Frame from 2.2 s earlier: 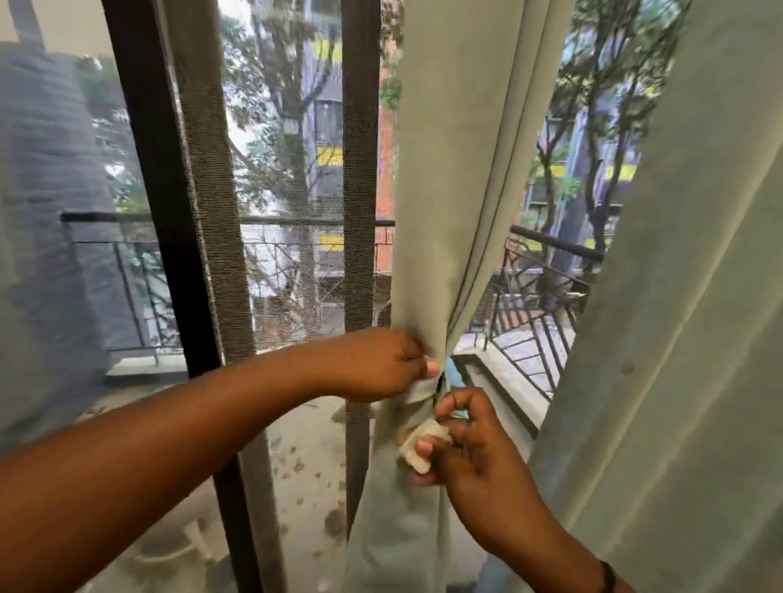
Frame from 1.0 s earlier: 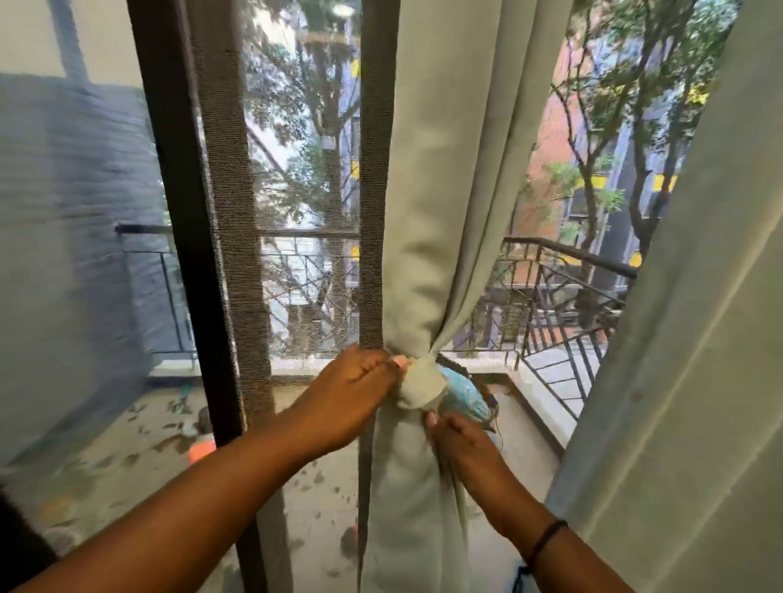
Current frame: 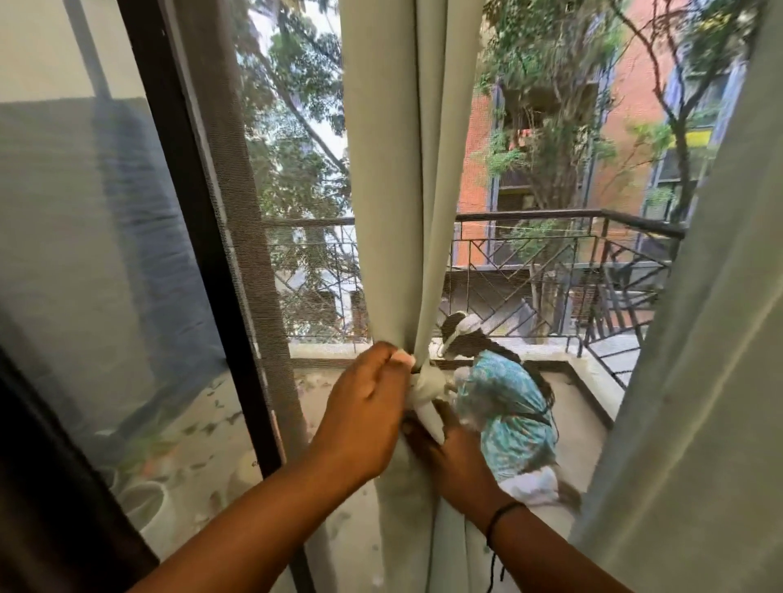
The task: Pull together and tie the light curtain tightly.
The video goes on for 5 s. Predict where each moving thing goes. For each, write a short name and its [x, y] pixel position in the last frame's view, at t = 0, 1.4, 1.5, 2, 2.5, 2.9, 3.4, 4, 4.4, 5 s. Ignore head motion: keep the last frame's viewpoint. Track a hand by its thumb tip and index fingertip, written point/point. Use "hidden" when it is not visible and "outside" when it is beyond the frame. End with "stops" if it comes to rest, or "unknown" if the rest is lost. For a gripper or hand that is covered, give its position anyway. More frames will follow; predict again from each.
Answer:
light green curtain: [401, 293] [332, 296] [351, 288] [403, 280] [408, 298] [417, 303] [391, 300] [375, 315] [377, 311] [394, 332]
light green fabric tieback: [426, 386] [311, 345] [342, 337] [398, 332] [393, 342] [374, 320] stops
left hand: [423, 351]/[416, 379] [276, 281]/[268, 304] [309, 269]/[306, 294] [359, 183]/[366, 234] [317, 227]/[342, 264] [433, 438]/[406, 431] [347, 399]/[357, 414] [339, 363]/[349, 384] [375, 400]/[349, 401] [417, 435]/[416, 431]
right hand: [403, 425]/[410, 403] [302, 467]/[323, 471] [332, 437]/[342, 453] [413, 375]/[402, 360] [442, 402]/[426, 406] [448, 413]/[457, 418] [386, 425]/[401, 431] [386, 416]/[380, 426] [395, 418]/[407, 393] [423, 440]/[416, 409]

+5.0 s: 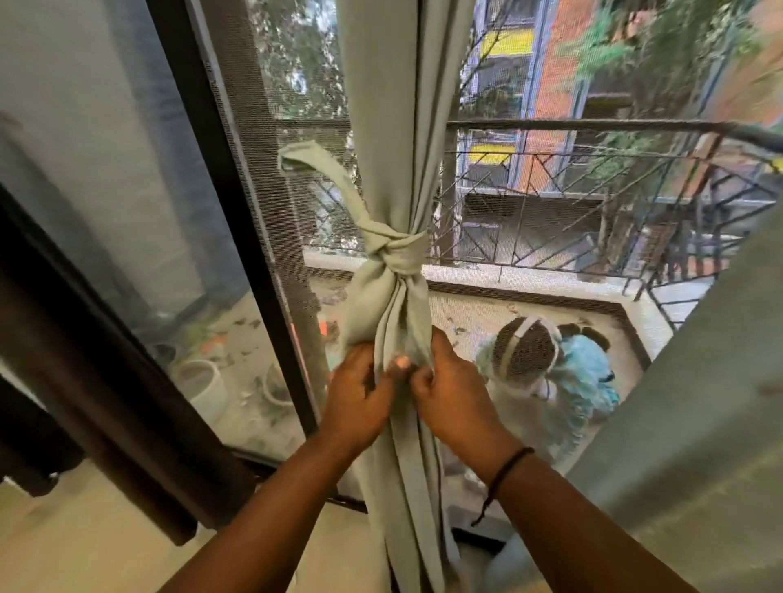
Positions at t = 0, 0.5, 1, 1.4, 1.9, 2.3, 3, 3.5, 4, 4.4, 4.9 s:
light green curtain: [396, 238] [434, 242] [343, 252] [253, 209] outside outside hidden hidden hidden hidden hidden
left hand: [404, 353]/[406, 350] [349, 320]/[328, 348] [354, 391]/[369, 385] [335, 386]/[351, 373] [330, 29]/[284, 28] [337, 15]/[361, 21] unknown
right hand: [416, 360]/[414, 327] [541, 319]/[528, 306] [400, 386]/[392, 397] [373, 340]/[389, 334] [345, 82]/[350, 100] [471, 90]/[471, 80] outside outside outside outside unknown

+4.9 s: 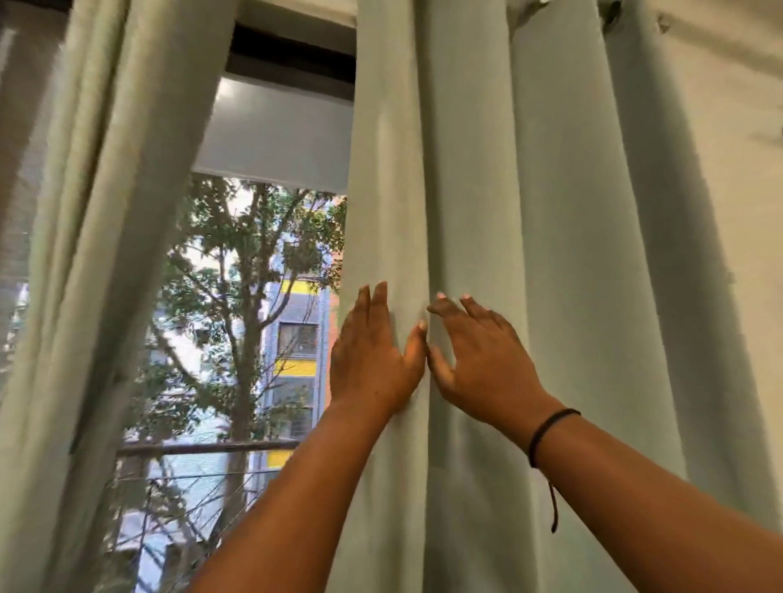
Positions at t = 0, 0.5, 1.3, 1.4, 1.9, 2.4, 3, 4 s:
light green curtain: [514, 293] [528, 224] [639, 243] [671, 247] [715, 249] [597, 234] [598, 227] [555, 214]
left hand: [420, 320]/[380, 277] [417, 207]/[381, 177] [478, 148]/[461, 157] [512, 148]/[497, 155] [599, 171]/[589, 163] [529, 183]/[487, 119] [496, 133]/[440, 121] [475, 194]/[459, 153]
right hand: [429, 345]/[431, 305] [488, 259]/[523, 230] [539, 228]/[538, 227] [563, 225]/[562, 223] [631, 185]/[619, 204] [531, 158]/[528, 159] [500, 146]/[493, 162] [519, 137]/[519, 132]

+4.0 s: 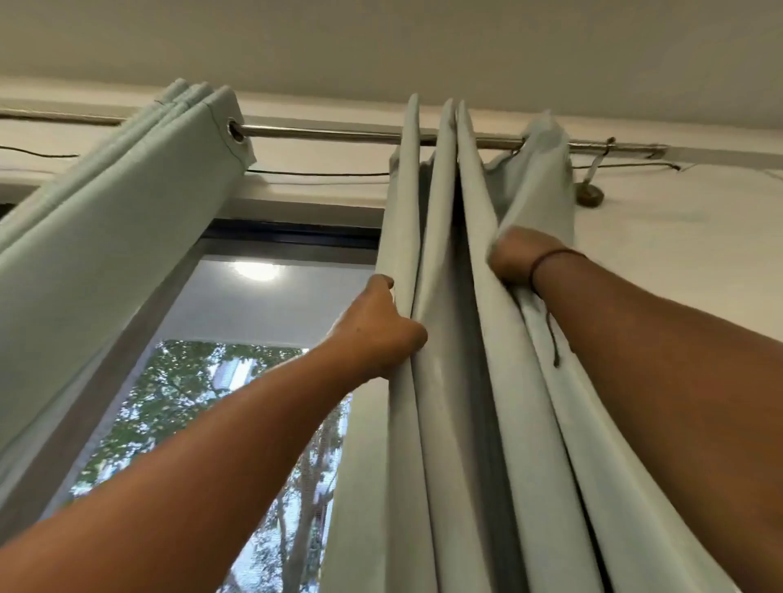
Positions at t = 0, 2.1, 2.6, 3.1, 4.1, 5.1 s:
light green curtain: [471, 348] [530, 588] outside outside outside outside
left hand: [421, 332]/[398, 285] [542, 408]/[527, 413] unknown
right hand: [492, 260]/[495, 256] [533, 412]/[484, 408] unknown

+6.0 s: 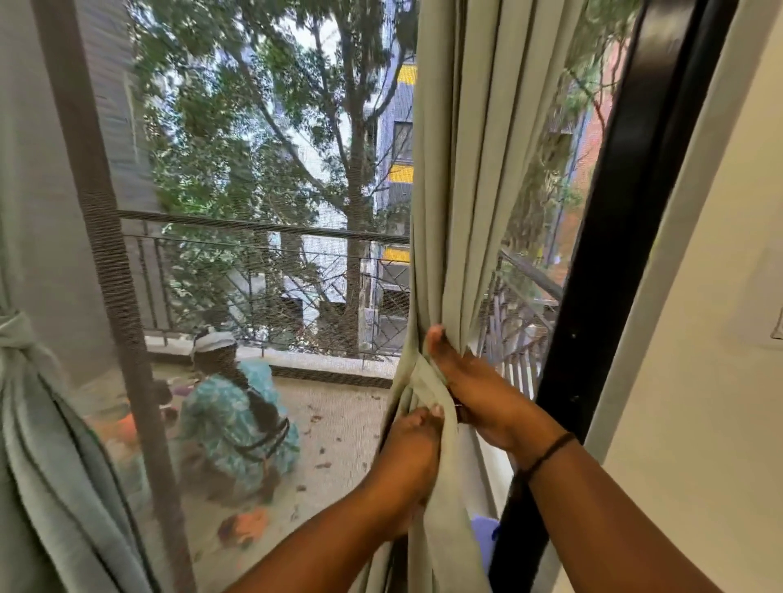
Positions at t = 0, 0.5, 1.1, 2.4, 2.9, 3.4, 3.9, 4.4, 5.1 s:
light green curtain: [447, 306] [445, 307] [432, 324] [417, 341] [452, 346] [461, 335] [553, 377] [520, 395] [446, 343]
light green fabric tieback: [436, 410] [454, 377] [447, 412] [325, 428] [368, 391] [377, 479] [617, 490] [606, 536] [434, 426]
left hand: [432, 409]/[459, 415] [460, 432]/[393, 334] [424, 404]/[428, 382] [369, 388]/[384, 406] [357, 388]/[375, 387] unknown
right hand: [419, 330]/[411, 338] [436, 389]/[448, 382] [453, 432]/[466, 447] [423, 343]/[408, 347] [408, 366]/[440, 342] [403, 363]/[388, 385] [602, 514]/[567, 481] [679, 522]/[707, 573] [495, 373]/[491, 363]

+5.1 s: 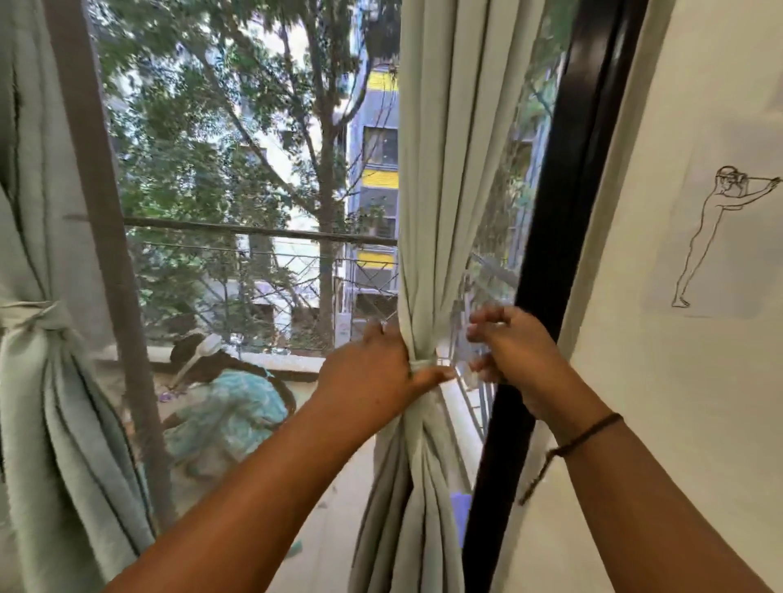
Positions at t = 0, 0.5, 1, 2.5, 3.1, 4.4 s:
light green curtain: [428, 306] [421, 289] [457, 296] [605, 289] [491, 291] [538, 291]
light green fabric tieback: [421, 367] [413, 358] [451, 378] [563, 429] [489, 397] [546, 409]
left hand: [454, 371]/[405, 326] [413, 357]/[407, 308] [452, 355]/[453, 331] [640, 371]/[621, 367] [497, 374]/[501, 369] [571, 420]/[588, 339]
right hand: [464, 326]/[461, 320] [410, 363]/[419, 321] [429, 387]/[439, 346] [544, 431]/[554, 427] [501, 389]/[502, 379] [550, 409]/[530, 396]

